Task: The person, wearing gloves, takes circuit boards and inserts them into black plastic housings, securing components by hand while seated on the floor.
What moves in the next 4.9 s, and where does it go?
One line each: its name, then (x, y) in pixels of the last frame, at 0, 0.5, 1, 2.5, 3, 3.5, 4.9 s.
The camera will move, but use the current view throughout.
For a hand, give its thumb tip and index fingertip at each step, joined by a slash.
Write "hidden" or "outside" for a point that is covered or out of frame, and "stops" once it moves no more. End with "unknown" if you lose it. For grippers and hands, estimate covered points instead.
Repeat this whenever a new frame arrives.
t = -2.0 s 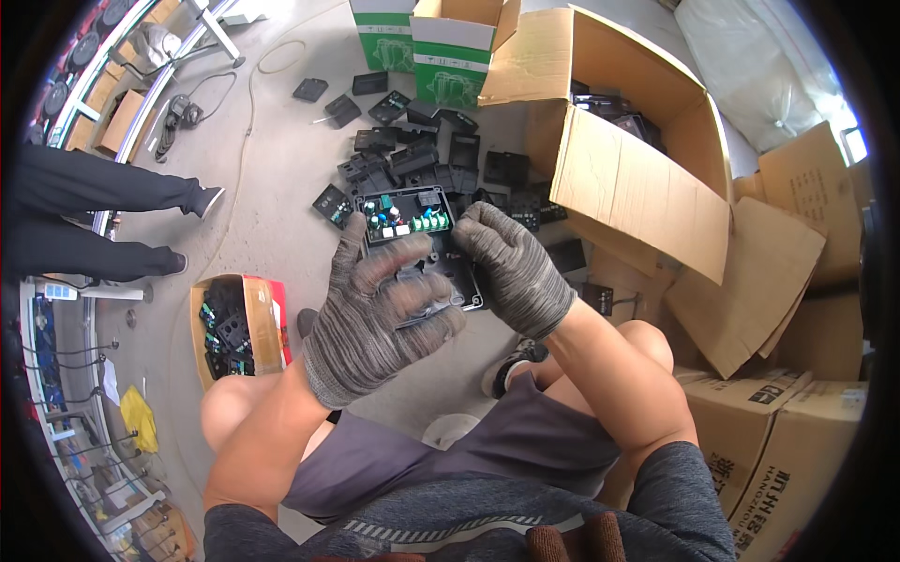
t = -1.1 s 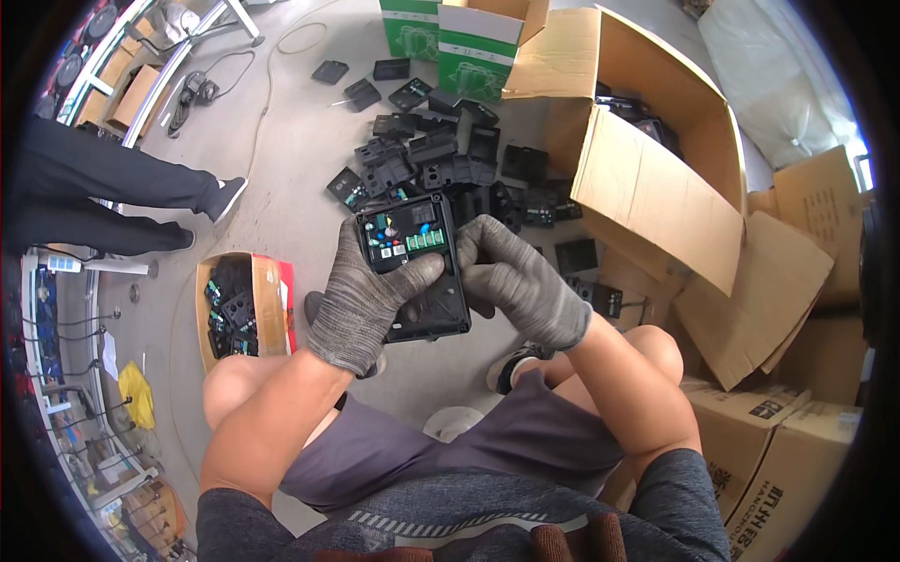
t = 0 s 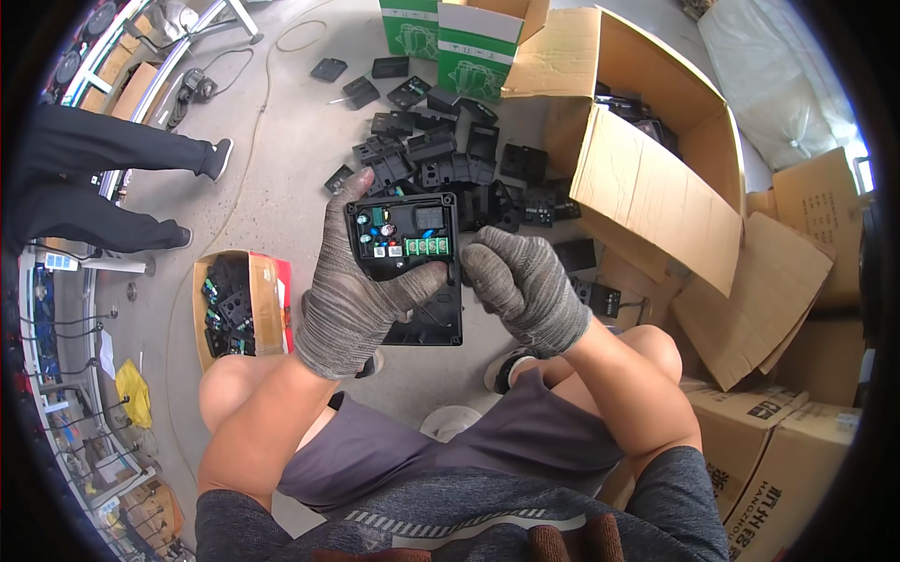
black housing with circuit board: (405, 268) (396, 273) (401, 273) (413, 279) (418, 289) (422, 298) (208, 291)
black cable gland: (468, 267) (470, 267) (473, 268) (481, 275) (479, 285) hidden hidden
left hand: (447, 268)/(378, 174) (442, 267)/(372, 170) (448, 276)/(377, 166) (455, 275)/(389, 174) (456, 295)/(373, 173) (457, 306)/(378, 188) (208, 286)/(192, 287)
right hand: (461, 258)/(458, 255) (467, 279)/(465, 256) (468, 283)/(468, 251) (473, 292)/(474, 250) (469, 290)/(475, 285) (469, 289)/(467, 298) (481, 280)/(475, 246)

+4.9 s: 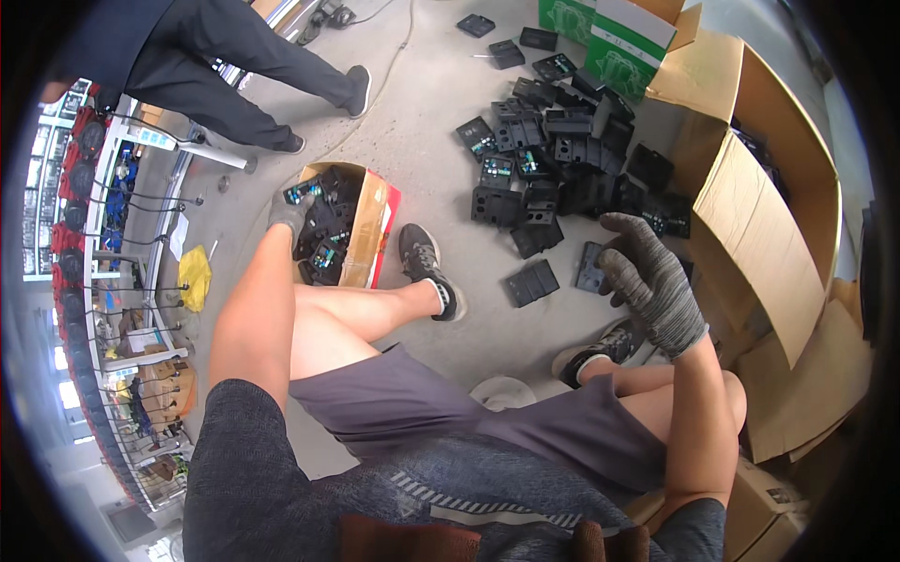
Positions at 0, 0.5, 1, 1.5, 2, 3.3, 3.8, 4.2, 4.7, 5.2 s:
black housing with circuit board: (312, 194) (330, 211) stops
black housing with circuit board: (532, 282) (532, 282) (537, 276) (715, 276) (643, 236) (660, 229) (711, 209) (623, 172) (620, 174) (638, 181)
black cable gland: hidden hidden hidden hidden hidden hidden (745, 263) (618, 204) stops
clear plastic bag of small parts: hidden hidden hidden (755, 368) (655, 361) (667, 357) hidden hidden hidden hidden
left hand: (311, 192)/(293, 189) (508, 270)/(511, 245) (525, 287)/(532, 247) (631, 232)/(640, 219) (564, 187)/(551, 172) (580, 190)/(574, 111) (645, 230)/(643, 197) (610, 227)/(620, 174) (597, 221)/(604, 175) (604, 228)/(614, 181)
right hand: (609, 249)/(607, 218) (663, 241)/(671, 207) (696, 261)/(709, 222) (832, 300)/(828, 290) (650, 367)/(649, 359) (663, 353)/(665, 347) (744, 279)/(747, 241) (643, 197)/(631, 195) (646, 189)/(632, 184) (623, 216)/(611, 215)

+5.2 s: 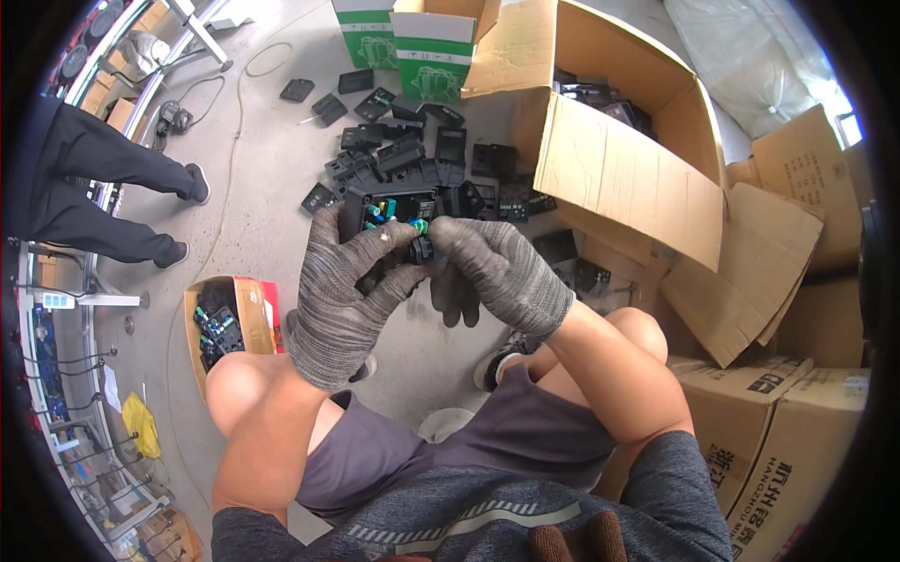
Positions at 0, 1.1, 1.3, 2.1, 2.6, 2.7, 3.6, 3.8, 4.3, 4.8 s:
black housing with circuit board: (392, 242) (387, 245) (388, 246) (376, 241) (377, 243) (376, 246) (394, 253) (394, 252) (365, 266) (359, 258)
black cable gland: (422, 249) (426, 252) (422, 257) (414, 259) (407, 256) (400, 256) hidden hidden hidden (421, 249)
left hand: (421, 272)/(412, 225) (412, 274)/(403, 229) (409, 276)/(405, 232) (398, 275)/(397, 234) (399, 277)/(391, 231) (394, 272)/(391, 229) (397, 266)/(387, 192) (395, 265)/(386, 189) (392, 260)/(328, 190) (381, 251)/(325, 187)
right hand: (432, 255)/(430, 252) (432, 237)/(433, 273) (439, 219)/(433, 257) (420, 231)/(414, 257) (442, 235)/(439, 230) (411, 258)/(423, 260) (414, 251)/(434, 247) (414, 245)/(433, 237) (419, 259)/(410, 235) (425, 263)/(417, 225)

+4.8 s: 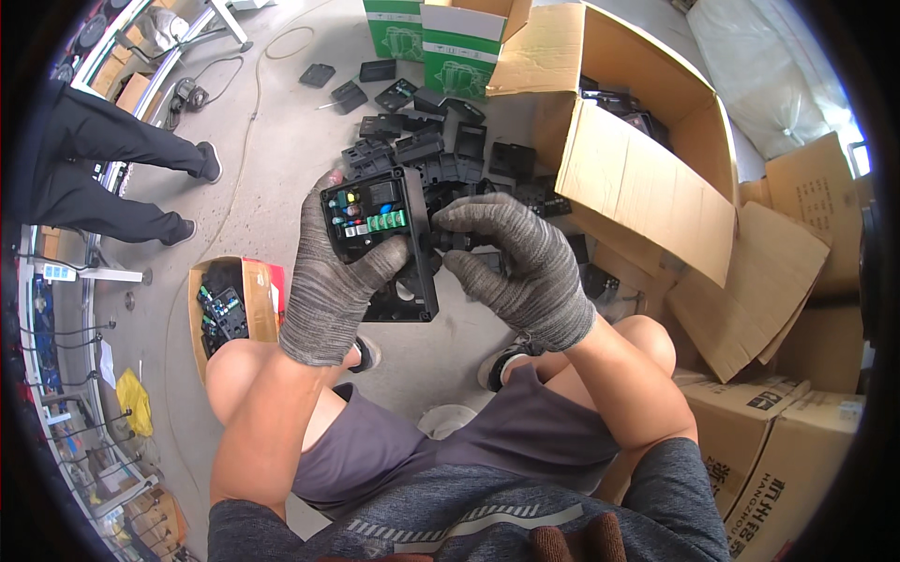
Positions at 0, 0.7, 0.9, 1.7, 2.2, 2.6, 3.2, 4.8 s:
black housing with circuit board: (382, 246) (394, 260) (388, 257) (393, 259) (399, 262) (407, 259) (411, 292) (244, 318)
black cable gland: (450, 240) (449, 256) (449, 261) (459, 265) (464, 266) hidden hidden hidden
left hand: (408, 240)/(350, 170) (432, 261)/(352, 163) (430, 260)/(346, 162) (431, 269)/(346, 160) (444, 276)/(353, 162) (441, 288)/(341, 160) (438, 304)/(383, 205) (231, 359)/(229, 354)
right hand: (452, 256)/(448, 216) (442, 260)/(453, 253) (449, 261)/(451, 244) (450, 280)/(455, 241) (458, 282)/(459, 242) (460, 257)/(457, 289) (452, 315)/(476, 299) (524, 286)/(515, 266)

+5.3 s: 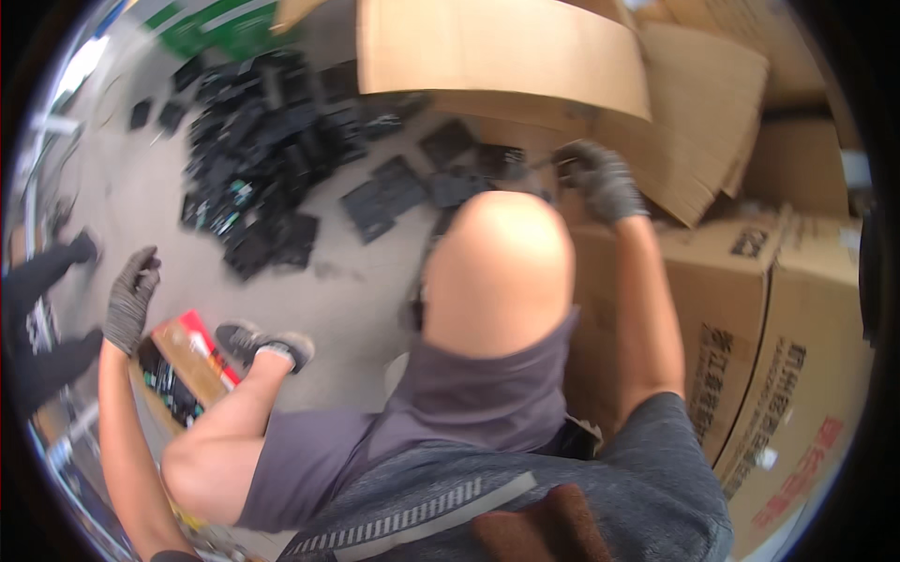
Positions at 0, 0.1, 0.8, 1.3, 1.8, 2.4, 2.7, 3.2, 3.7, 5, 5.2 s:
black housing with circuit board: (368, 211) (368, 211) (373, 200) (372, 203) (354, 192) (352, 186) (371, 170) (92, 302) (182, 397) (198, 410) (187, 413)
black cable gland: hidden hidden hidden hidden hidden (502, 192) (492, 138) (169, 208) (193, 256) (218, 271) (209, 270)
left hand: (155, 274)/(155, 247) (214, 259)/(217, 233) (360, 253)/(363, 229) (358, 256)/(359, 229) (345, 240)/(352, 231) (346, 225)/(335, 174) (346, 208)/(367, 174) (143, 255)/(142, 200) (203, 305)/(184, 240) (231, 283)/(199, 246) (222, 291)/(194, 252)
right hand: (566, 163)/(556, 154) (554, 202)/(543, 192) (503, 205)/(504, 199) (507, 193)/(508, 192) (527, 215)/(528, 211) (511, 183)/(500, 173) (513, 137)/(490, 116) (173, 230)/(154, 170) (184, 231)/(195, 230) (204, 255)/(212, 246) (199, 245)/(205, 243)

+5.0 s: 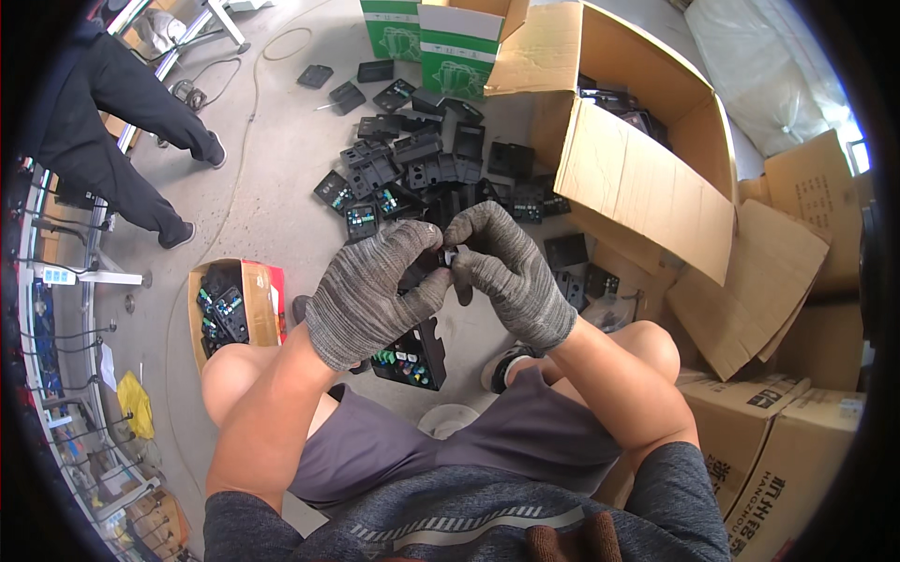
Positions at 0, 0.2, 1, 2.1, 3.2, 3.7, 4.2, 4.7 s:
black housing with circuit board: (405, 344) (405, 341) (409, 341) (405, 343) (415, 283) (420, 236) (405, 255) (423, 279)
left hand: (438, 271)/(436, 230) (439, 273)/(433, 232) (434, 276)/(425, 232) (434, 278)/(428, 235) (390, 177)/(399, 184) (390, 228)/(423, 209) (363, 218)/(379, 203) (399, 225)/(408, 212)
right hand: (460, 242)/(453, 237) (461, 232)/(445, 231) (482, 223)/(435, 210) (453, 223)/(418, 245) (435, 284)/(444, 278) (443, 247)/(448, 232) (476, 221)/(478, 200) (447, 262)/(455, 251)

